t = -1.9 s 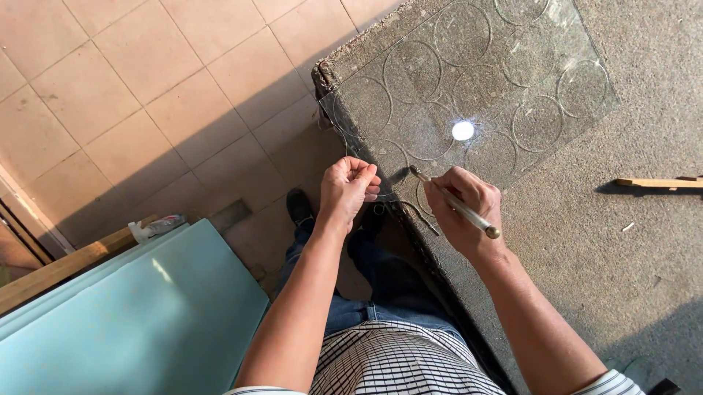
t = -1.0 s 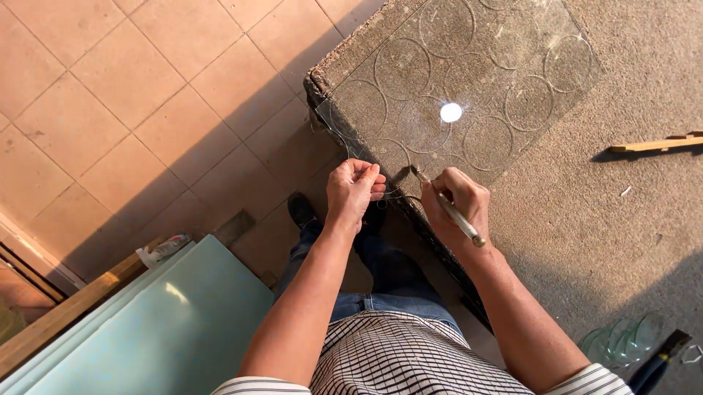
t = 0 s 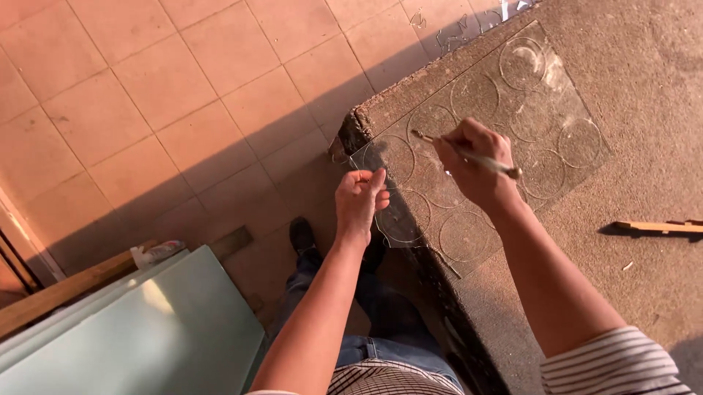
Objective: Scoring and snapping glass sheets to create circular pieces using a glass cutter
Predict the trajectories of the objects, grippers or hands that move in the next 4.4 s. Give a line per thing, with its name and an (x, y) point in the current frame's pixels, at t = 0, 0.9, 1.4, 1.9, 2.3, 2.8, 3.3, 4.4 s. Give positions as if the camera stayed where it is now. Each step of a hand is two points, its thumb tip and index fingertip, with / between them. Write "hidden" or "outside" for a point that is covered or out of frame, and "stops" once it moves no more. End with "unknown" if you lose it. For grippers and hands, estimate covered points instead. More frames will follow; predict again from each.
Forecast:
pen-shaped glass cutter: (467, 154) (446, 140) (453, 148) (457, 152) (466, 185) (460, 193) (464, 206) (457, 180)
left hand: (382, 171)/(376, 178) (386, 168)/(387, 176) (385, 168)/(386, 176) (389, 174)/(388, 185) (397, 184)/(395, 193) (398, 183)/(398, 191) (398, 183)/(397, 192) (380, 179)/(385, 193)
right hand: (442, 146)/(446, 150) (423, 129)/(427, 135) (427, 138)/(431, 143) (437, 147)/(442, 153) (445, 170)/(448, 178) (439, 175)/(443, 183) (443, 187)/(447, 196) (464, 175)/(470, 164)

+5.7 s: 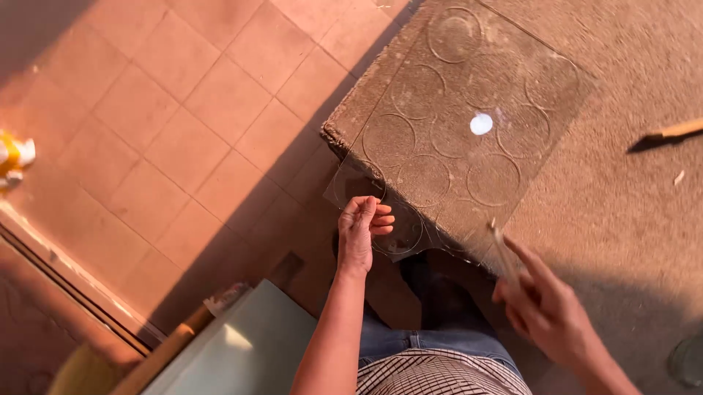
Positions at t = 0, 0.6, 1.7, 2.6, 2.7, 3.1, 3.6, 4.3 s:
glass sheet scored with circles: (459, 126) (453, 151) (448, 158) (441, 149) (442, 151) (437, 147) (436, 151) (448, 163)
pen-shaped glass cutter: (507, 261) (466, 317) (415, 234) (448, 279) (452, 285) (449, 280) (446, 276) (386, 220)
left hand: (370, 198)/(377, 203) (382, 226)/(381, 226) (384, 232)/(381, 227) (385, 235)/(383, 230) (385, 237)/(384, 232) (378, 229)/(381, 227) (378, 229)/(380, 227) (388, 236)/(392, 237)
right hand: (501, 287)/(504, 257) (454, 308)/(453, 315) (441, 245)/(425, 239) (467, 290)/(454, 281) (472, 295)/(458, 285) (470, 293)/(454, 282) (466, 284)/(453, 276) (416, 228)/(393, 223)

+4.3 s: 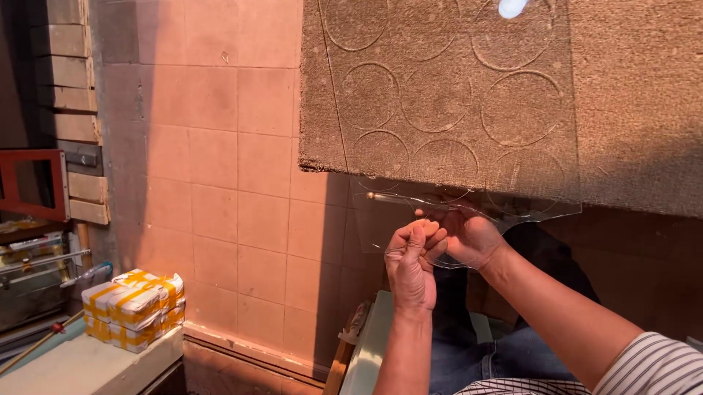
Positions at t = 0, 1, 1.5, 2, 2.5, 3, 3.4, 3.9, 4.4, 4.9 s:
glass sheet scored with circles: (445, 104) (427, 77) stops
pen-shaped glass cutter: (415, 204) hidden hidden outside outside outside outside outside outside outside
left hand: (417, 226)/(424, 222) (447, 212)/(449, 185) outside outside (698, 136)/(671, 128) (669, 136)/(624, 130) (662, 133)/(619, 130) (671, 132)/(625, 130) (657, 127)/(612, 131) (689, 121)/(632, 123)
right hand: (452, 194)/(424, 203) (600, 94)/(575, 89) unknown

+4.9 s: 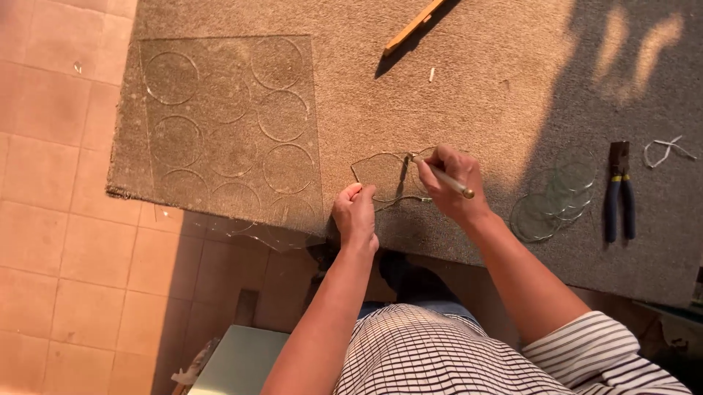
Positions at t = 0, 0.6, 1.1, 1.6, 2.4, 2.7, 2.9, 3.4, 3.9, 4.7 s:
pen-shaped glass cutter: (442, 176) (473, 221) (501, 243) (472, 215) (480, 216) (472, 233) (482, 263) (507, 339) (528, 369) (528, 367)
glass strip with two scored circles: (406, 178) (417, 182) (432, 184) (437, 174) hidden hidden hidden hidden hidden hidden
round clear glass piece: hidden hidden hidden hidden (394, 204) (402, 222) (409, 223) (463, 295) (493, 296) (493, 295)
left hand: (375, 188)/(360, 186) (382, 182)/(368, 181) (394, 171)/(390, 172) (393, 174)/(389, 173) (385, 200)/(380, 194) (395, 226)/(387, 212) (407, 229)/(404, 224) (465, 296)/(464, 291) (503, 308)/(490, 294) (501, 296)/(489, 292)
right hand: (422, 160)/(427, 168) (448, 208)/(453, 209) (498, 236)/(481, 242) (472, 216)/(465, 220) (484, 224)/(473, 227) (480, 243)/(472, 246) (490, 274)/(479, 276) (514, 351)/(504, 343) (532, 383)/(523, 374) (527, 378)/(520, 371)

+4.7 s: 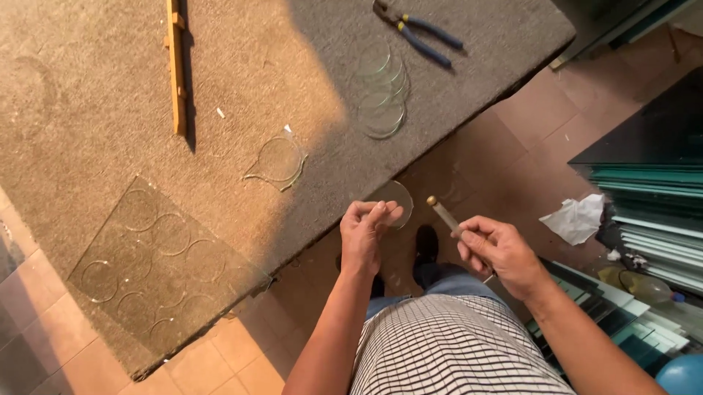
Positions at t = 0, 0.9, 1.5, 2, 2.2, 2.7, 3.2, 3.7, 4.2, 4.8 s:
pen-shaped glass cutter: (456, 228) (382, 193) (391, 120) (408, 172) (400, 229) (423, 265) (449, 263) (499, 230) (445, 148) (355, 69)
round clear glass piece: (389, 205) (257, 152) (264, 114) stops
round clear glass piece: (279, 159) (279, 159) (283, 157) (288, 192) (314, 212) (381, 213) (399, 211) (432, 230) (409, 148) (343, 95)
left hand: (383, 203)/(379, 207) (252, 159)/(249, 150) (296, 164)/(261, 153) (285, 183)/(278, 181) (312, 196)/(300, 202) (382, 215)/(368, 223) (408, 216)/(395, 224) (433, 236)/(418, 228) (371, 254)/(368, 264) (289, 184)/(287, 183)
right hand: (461, 236)/(455, 236) (386, 210)/(386, 213) (396, 140)/(397, 146) (415, 190)/(409, 191) (413, 242)/(411, 244) (435, 275)/(429, 274) (459, 272)/(454, 275) (470, 240)/(466, 241) (420, 143)/(429, 150) (347, 82)/(354, 82)

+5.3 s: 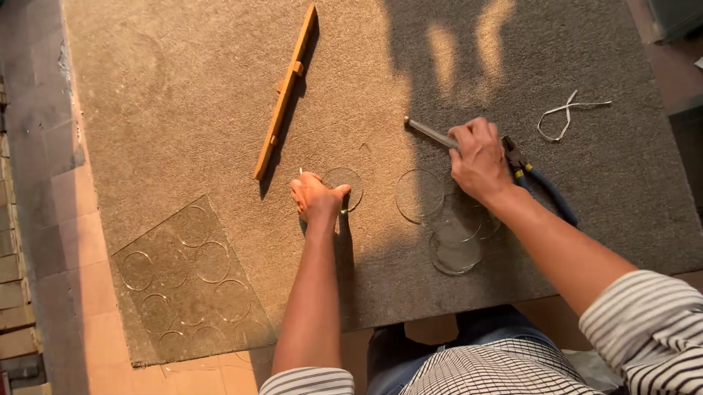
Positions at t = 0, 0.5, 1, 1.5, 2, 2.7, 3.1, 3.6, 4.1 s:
blue-handled pliers: (533, 179) (523, 178) (500, 332) (397, 362) (397, 360) (401, 355) (470, 363) (556, 227) (563, 214)
round clear glass piece: (342, 190) (348, 267) (365, 309) (368, 308) (367, 307) (367, 308) (371, 308) (403, 223) (418, 214)
left hand: (348, 189)/(320, 183) (342, 262)/(336, 259) (358, 309)/(347, 301) (363, 307)/(337, 279) (363, 307)/(337, 280) (362, 306)/(336, 280) (374, 312)/(351, 290) (406, 220)/(402, 196) (416, 208)/(404, 186)
right hand: (458, 152)/(456, 139) (529, 216)/(544, 199) (494, 349)/(492, 348) (407, 393)/(398, 386) (406, 391)/(400, 390) (410, 381)/(404, 381) (464, 390)/(457, 376) (546, 254)/(562, 245) (468, 184)/(488, 155)

